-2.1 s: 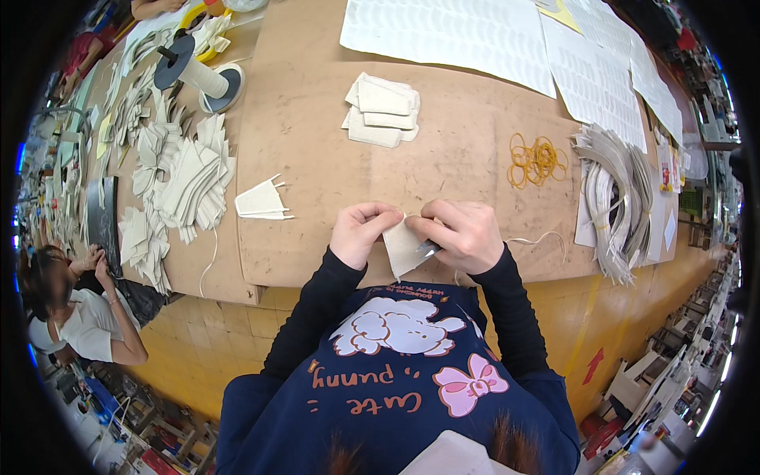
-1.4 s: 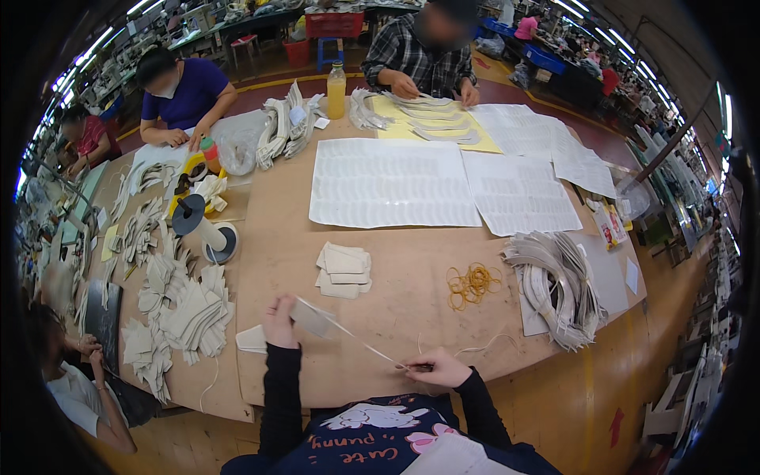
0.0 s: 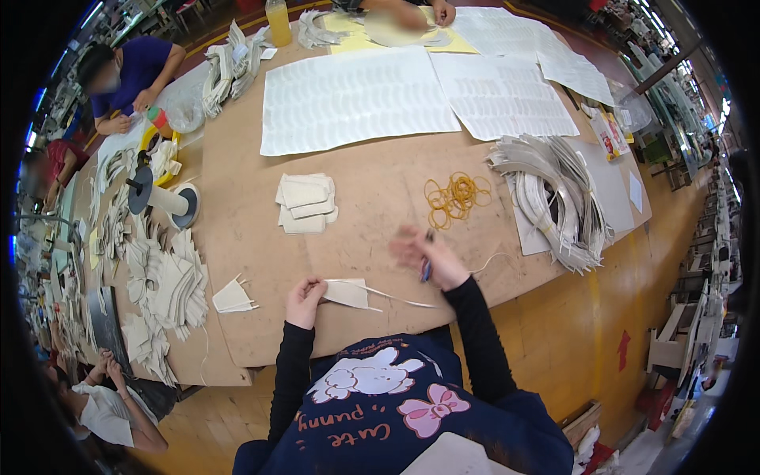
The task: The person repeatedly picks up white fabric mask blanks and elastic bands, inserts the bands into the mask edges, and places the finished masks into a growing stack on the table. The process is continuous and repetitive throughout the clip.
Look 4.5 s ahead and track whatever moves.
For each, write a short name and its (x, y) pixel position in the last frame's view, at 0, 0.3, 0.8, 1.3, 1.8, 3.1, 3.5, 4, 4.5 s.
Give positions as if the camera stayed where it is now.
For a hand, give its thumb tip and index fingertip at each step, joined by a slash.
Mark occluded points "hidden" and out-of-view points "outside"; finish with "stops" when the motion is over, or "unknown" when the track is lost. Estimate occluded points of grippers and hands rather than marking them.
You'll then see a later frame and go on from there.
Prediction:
white fabric mask blank: (346, 293) (346, 286) (349, 279) stops
thread snips: (426, 259) (466, 243) (443, 282) (455, 254) (395, 279) (437, 258) stops
short thin white strip: (489, 260) (434, 286) (412, 268) (388, 250) hidden hidden hidden hidden hidden
left hand: (322, 282)/(323, 278) (322, 277)/(323, 276) (362, 291)/(348, 259) (367, 238)/(381, 234) (376, 252)/(397, 251) (290, 273)/(319, 249) (272, 274)/(298, 239) (267, 254)/(296, 214) (275, 260)/(301, 220)
right hand: (416, 230)/(401, 227) (446, 251)/(445, 236) (426, 287)/(429, 284) (426, 252)/(433, 250) (377, 279)/(380, 268) (291, 303)/(299, 234) (285, 351)/(270, 296) (286, 360)/(258, 312) (313, 336)/(292, 290)

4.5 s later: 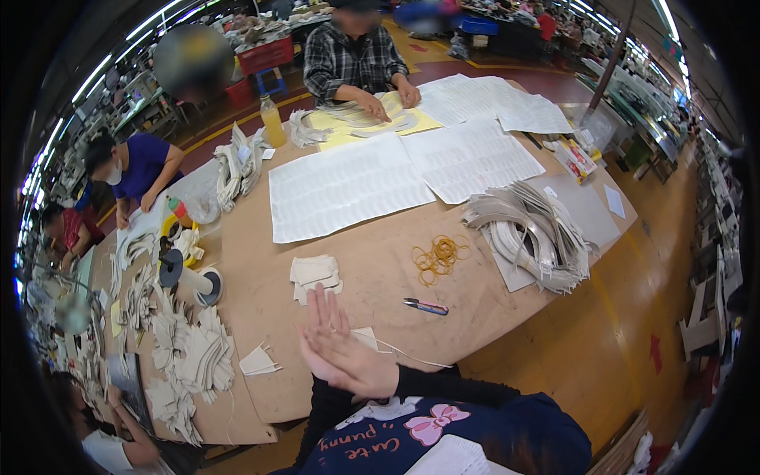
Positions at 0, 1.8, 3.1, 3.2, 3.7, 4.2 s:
left hand: (293, 322)/(312, 290) (348, 339)/(352, 295) (294, 359)/(316, 316) (307, 355)/(333, 316) (323, 337)/(351, 301) (320, 338)/(346, 300)
right hand: (329, 379)/(309, 341) (367, 347)/(355, 299) (326, 423)/(291, 403) (321, 401)/(288, 387) (344, 410)/(310, 397) (337, 417)/(301, 399)

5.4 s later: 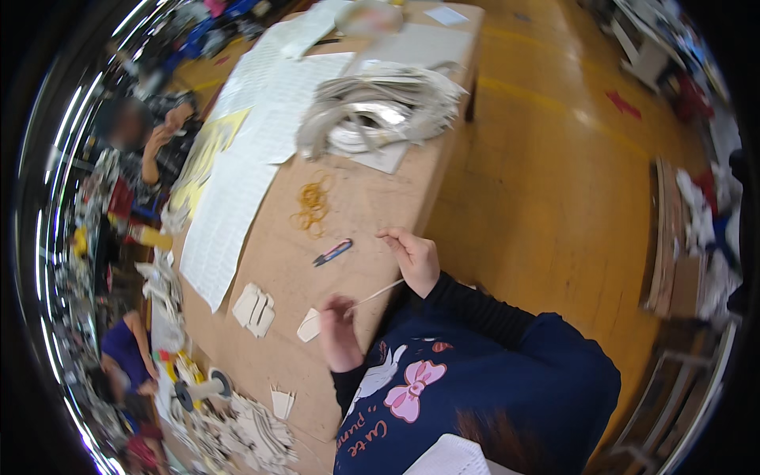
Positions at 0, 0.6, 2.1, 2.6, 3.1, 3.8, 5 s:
thread snips: (332, 252) (332, 252) (332, 252) (332, 252) (332, 252) (332, 252) (324, 310)
long white elastic band: (380, 291) (409, 281) (367, 300) (367, 300) (367, 300) (367, 300) (325, 316)
left hand: (335, 318)/(343, 298) (466, 341)/(476, 322) unknown
right hand: (386, 238)/(380, 232) (473, 247)/(478, 265) (500, 191)/(496, 190) (511, 185)/(504, 188) (513, 170)/(518, 173) (400, 127)/(398, 113) (331, 315)/(331, 310)

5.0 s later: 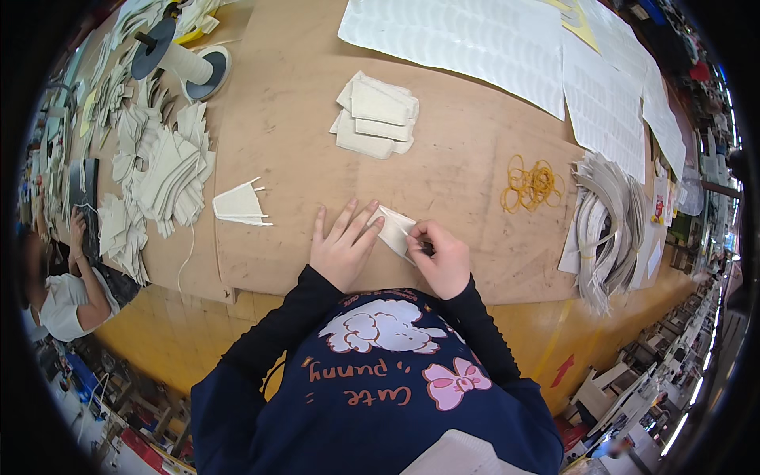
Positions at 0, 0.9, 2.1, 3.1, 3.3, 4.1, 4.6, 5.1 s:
white fabric mask blank: (394, 230) (392, 232) (392, 231) (394, 243) (376, 252) (373, 286) (374, 288) (368, 288)
thread snips: (425, 246) (437, 224) (449, 228) (541, 249) (531, 220) (428, 281) (425, 277) (464, 259)
long white elastic band: (398, 220) (448, 278) (451, 279) (479, 231) (467, 216) (472, 215) (468, 216) (446, 228)
left hand: (369, 241)/(378, 219) (377, 244)/(382, 210) (396, 254)/(404, 220) (394, 230)/(396, 220) (377, 240)/(381, 233) (385, 267)/(420, 243) (386, 271)/(424, 244) (376, 270)/(420, 253)
right hand: (410, 238)/(415, 236) (415, 223)/(421, 234) (433, 230)/(438, 240) (522, 244)/(521, 243) (510, 213)/(510, 210) (418, 255)/(407, 258) (414, 250)/(408, 256) (440, 250)/(444, 224)

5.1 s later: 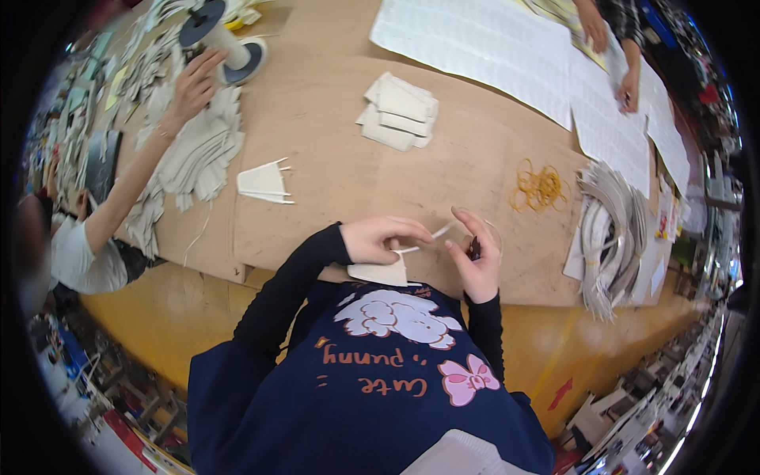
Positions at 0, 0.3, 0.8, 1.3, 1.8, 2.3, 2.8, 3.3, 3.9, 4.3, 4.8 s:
white fabric mask blank: (380, 271) (341, 246) (257, 183) stops
white fabric mask blank: (404, 101) (404, 101) (404, 101) (413, 104) (408, 227) (398, 224) (398, 224) stops
thread snips: (474, 248) (469, 235) (503, 234) (540, 265) (471, 241) (426, 220) (424, 216) (423, 215) (449, 219) stops
long white elastic band: (457, 222) (449, 234) (479, 248) (498, 285) (438, 235) (391, 210) (387, 207) (393, 209) (411, 217) stops
left hand: (389, 257)/(432, 244) (352, 230)/(376, 193) (319, 139)/(319, 104) (401, 113)/(420, 101) (403, 242)/(408, 204) (377, 207)/(366, 207) (367, 201)/(357, 200) (370, 214)/(381, 206) (385, 243)/(389, 208) (386, 242)/(387, 209) (395, 244)/(398, 213)
right hand: (451, 242)/(456, 217) (451, 230)/(446, 222) (481, 223)/(478, 216) (537, 241)/(532, 234) (443, 238)/(441, 240) (404, 218)/(408, 225) (405, 214)/(414, 226) (405, 213)/(414, 228) (426, 222)/(434, 230) (432, 226)/(437, 232) (432, 227)/(434, 234)

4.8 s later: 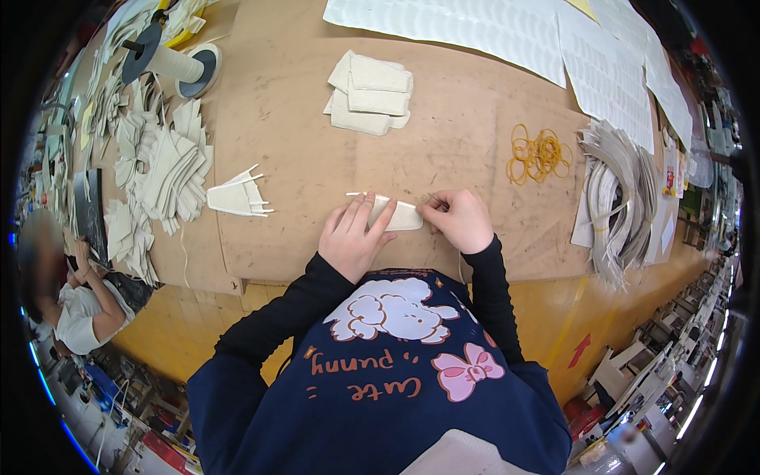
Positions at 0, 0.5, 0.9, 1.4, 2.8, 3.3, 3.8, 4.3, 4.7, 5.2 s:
white fabric mask blank: (393, 214) (393, 214) (393, 213) (394, 213) (392, 219) (393, 214) (394, 214) (394, 236) (403, 240) (414, 240)
thread snips: (441, 205) (439, 206) (437, 206) (442, 211) (419, 241) (420, 243) (419, 243) (444, 227) (450, 221) (451, 219)
left hand: (388, 233)/(386, 201) (398, 237)/(402, 207) (403, 238)/(409, 206) (404, 237)/(412, 208) (399, 246)/(414, 214) (403, 236)/(416, 209) (396, 222)/(415, 206) (407, 217)/(407, 206) (408, 219)/(410, 212) (408, 217)/(408, 213)
right hand: (424, 210)/(428, 217) (423, 209)/(430, 215) (424, 208)/(430, 213) (429, 212)/(436, 215) (427, 241)/(423, 231) (424, 237)/(426, 233) (424, 240)/(422, 235) (425, 225)/(428, 219) (428, 221)/(428, 218) (432, 218)/(437, 212)

